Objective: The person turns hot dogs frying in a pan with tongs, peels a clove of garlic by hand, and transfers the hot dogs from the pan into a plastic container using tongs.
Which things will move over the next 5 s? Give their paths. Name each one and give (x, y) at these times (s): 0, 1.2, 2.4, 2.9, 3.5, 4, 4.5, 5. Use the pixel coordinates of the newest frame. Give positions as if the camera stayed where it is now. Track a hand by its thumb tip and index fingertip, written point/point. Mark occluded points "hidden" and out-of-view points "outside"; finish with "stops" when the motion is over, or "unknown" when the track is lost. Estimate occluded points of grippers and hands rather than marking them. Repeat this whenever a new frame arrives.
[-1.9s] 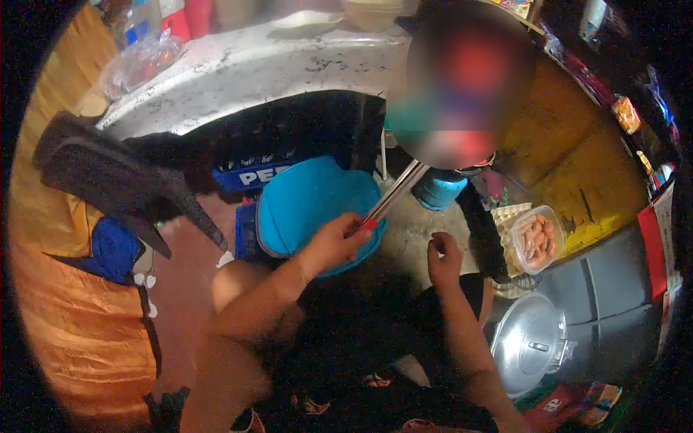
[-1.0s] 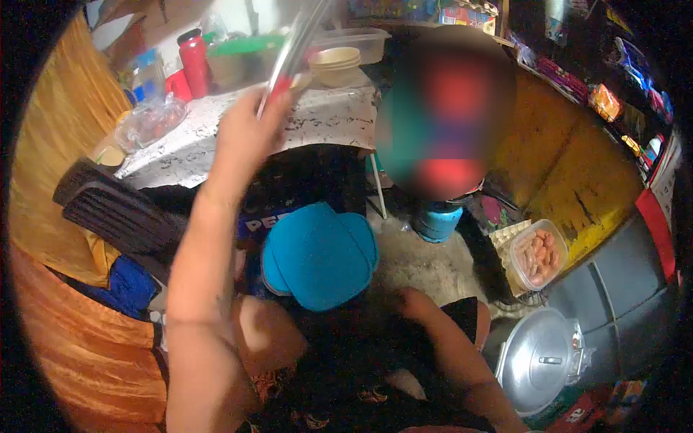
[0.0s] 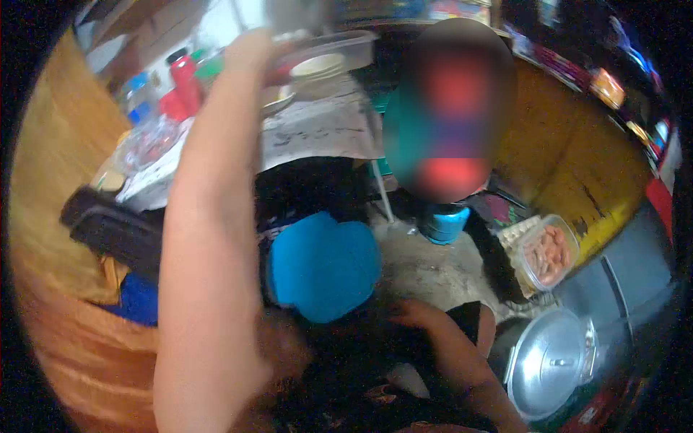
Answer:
metal tongs with red handles: (295, 56) (272, 58) stops
garlic clove: hidden hidden hidden hidden (392, 301) (398, 316) (391, 320) (385, 312)
left hand: (294, 50)/(268, 44) (160, 167)/(153, 171) (143, 132)/(135, 134) (126, 120)/(121, 124) (392, 314)/(390, 295) (395, 329)/(399, 311) (388, 329)/(386, 318) (383, 322)/(383, 312)
right hand: (388, 322)/(388, 306) (393, 321)/(394, 307) (403, 330)/(406, 326) (398, 328)/(399, 319) (402, 287)/(387, 290) (401, 326)/(405, 312) (386, 325)/(392, 319) (383, 318)/(387, 314)

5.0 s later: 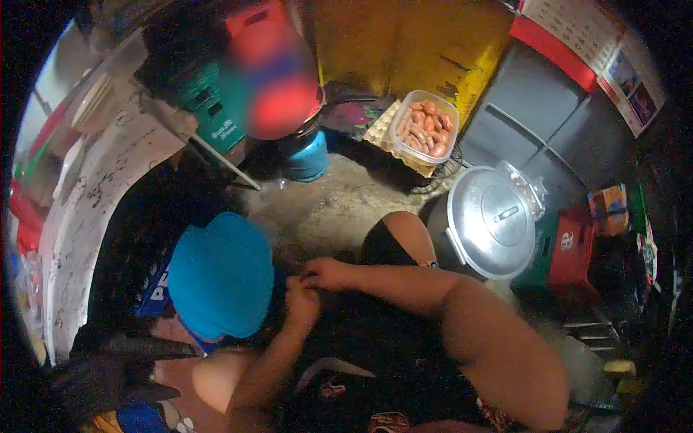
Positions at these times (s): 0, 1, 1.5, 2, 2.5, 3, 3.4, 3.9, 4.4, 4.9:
garlic clove: (302, 278) (301, 273) (301, 265) (301, 267) (303, 261) (298, 267) (300, 271) (299, 272) (301, 262) (300, 274)
left hand: (307, 288)/(300, 280) (306, 278)/(297, 275) (295, 267)/(296, 267) (299, 272)/(293, 263) (299, 266)/(298, 263) (304, 277)/(297, 265) (298, 281)/(298, 274) (297, 273)/(300, 269) (283, 267)/(293, 265) (291, 270)/(293, 273)
right hand: (304, 285)/(306, 278) (304, 275)/(303, 276) (303, 259)/(294, 257) (304, 267)/(295, 262) (302, 265)/(293, 258) (298, 278)/(301, 267) (300, 275)/(307, 270) (303, 273)/(303, 266) (299, 265)/(288, 258) (303, 276)/(300, 269)

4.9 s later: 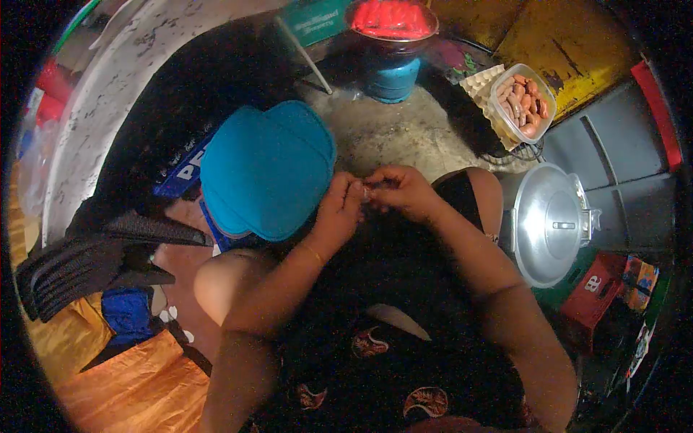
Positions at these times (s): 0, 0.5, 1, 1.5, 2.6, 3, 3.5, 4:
garlic clove: (366, 192) (365, 191) (384, 184) (364, 212) (433, 169) (524, 206) (595, 239) hidden
left hand: (360, 184)/(358, 189) (354, 182)/(356, 189) (355, 186)/(358, 187) (363, 191)/(363, 194) (433, 151)/(433, 157) (517, 207)/(539, 195) (455, 167)/(469, 155) (410, 168)/(418, 154)
right hand: (369, 196)/(366, 187) (368, 193)/(364, 189) (402, 186)/(385, 170) (379, 217)/(373, 198) (599, 250)/(589, 221) (532, 173)/(519, 162) (605, 236)/(605, 234) (618, 245)/(614, 252)

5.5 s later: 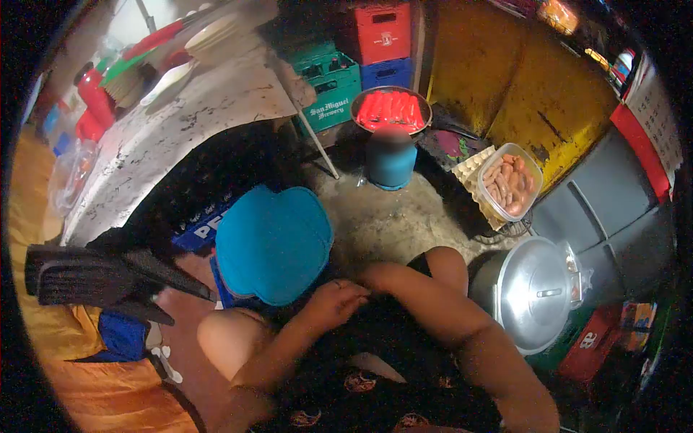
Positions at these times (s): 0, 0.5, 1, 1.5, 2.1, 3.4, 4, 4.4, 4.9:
metal tongs with red handles: (162, 36) (162, 36) (183, 24) outside (388, 77) (378, 128) (368, 123) (374, 129) (378, 134)
left hand: (360, 302)/(364, 295) (239, 182)/(231, 154) (164, 34)/(156, 26) (131, 15)/(122, 17) (371, 118)/(358, 113) (351, 133)/(348, 129) (346, 128)/(344, 126) (349, 131)/(348, 130) (351, 134)/(350, 134)
right hand: (361, 292)/(361, 282) (370, 292)/(368, 278) (365, 287)/(361, 271) (362, 287)/(361, 269) (356, 290)/(354, 278) (353, 284)/(349, 272) stops

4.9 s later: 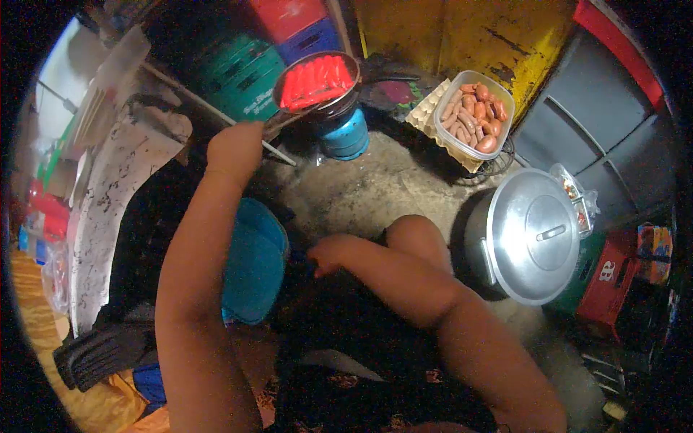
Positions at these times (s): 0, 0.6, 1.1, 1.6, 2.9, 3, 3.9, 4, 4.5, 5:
metal tongs with red handles: (284, 121) (295, 113) (289, 114) (302, 103) (304, 104) (301, 106) (311, 98) (320, 101) (327, 93) (327, 96)
left hand: (252, 136)/(253, 135) (260, 134)/(261, 132) (257, 138)/(258, 135) (282, 128)/(282, 123) (284, 132)/(283, 127) (282, 133)/(280, 128) (304, 132)/(290, 124) (310, 132)/(297, 125) (322, 112)/(319, 115) (322, 122)/(313, 122)

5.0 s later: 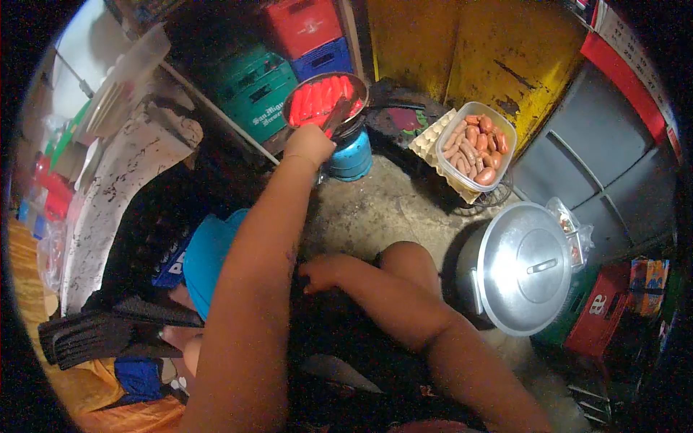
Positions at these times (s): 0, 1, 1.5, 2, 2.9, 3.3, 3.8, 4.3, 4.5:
metal tongs with red handles: (335, 118) (331, 115) (333, 118) (339, 118) (340, 115) (340, 118) (342, 125) (344, 130) (340, 134)
left hand: (326, 144)/(318, 142) (321, 137)/(319, 139) (329, 138)/(326, 139) (333, 143)/(327, 140) (334, 133)/(328, 135) (346, 148)/(336, 145) (342, 132)/(343, 138) (334, 129)/(345, 135) (329, 131)/(343, 139)
right hand: (308, 293)/(302, 275) (307, 294)/(303, 276) (300, 295)/(291, 278) (308, 294)/(300, 277) (284, 286)/(271, 265) (303, 295)/(292, 276) (302, 296)/(290, 278) (291, 294)/(275, 274) (290, 296)/(273, 276)

